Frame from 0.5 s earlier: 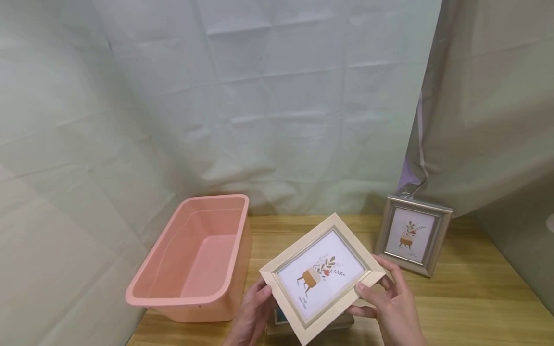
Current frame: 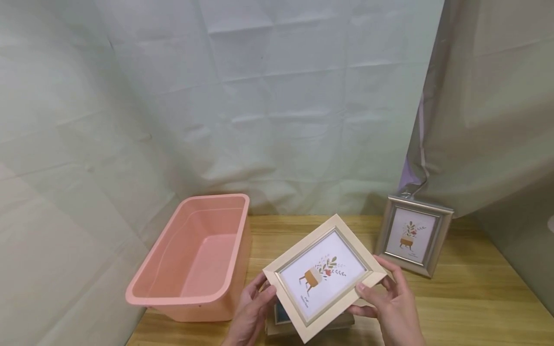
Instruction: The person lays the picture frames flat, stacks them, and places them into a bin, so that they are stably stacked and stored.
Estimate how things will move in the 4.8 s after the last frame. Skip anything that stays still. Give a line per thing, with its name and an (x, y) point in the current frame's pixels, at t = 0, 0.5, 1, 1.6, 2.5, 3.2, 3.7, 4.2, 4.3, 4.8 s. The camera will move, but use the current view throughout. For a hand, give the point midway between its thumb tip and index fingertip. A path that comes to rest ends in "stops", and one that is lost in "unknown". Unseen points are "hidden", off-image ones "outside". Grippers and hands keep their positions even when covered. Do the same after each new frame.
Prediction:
cream picture frame with deer print: (323, 276) (323, 276) (324, 274) (321, 277) (317, 286) (312, 288) (310, 291) stops
left hand: (268, 276) (266, 277) (267, 285) (267, 294) (271, 303) (268, 304) (269, 305) stops
right hand: (355, 271) (352, 273) (353, 274) (349, 283) (342, 295) (339, 304) (338, 306) (335, 311) stops

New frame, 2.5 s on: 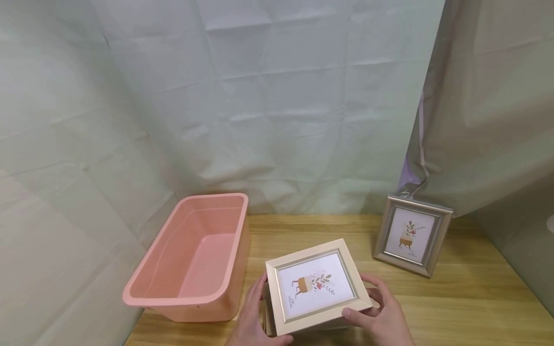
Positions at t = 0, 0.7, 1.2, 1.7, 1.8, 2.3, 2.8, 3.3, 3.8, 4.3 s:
cream picture frame with deer print: (316, 286) (311, 289) (310, 292) (308, 294) stops
left hand: (270, 304) (267, 305) (268, 306) (266, 308) (266, 309) (267, 310) (266, 309) (258, 314) stops
right hand: (342, 296) (339, 305) (337, 307) (334, 311) (334, 311) (335, 312) (334, 314) (354, 303) (426, 259) (447, 229)

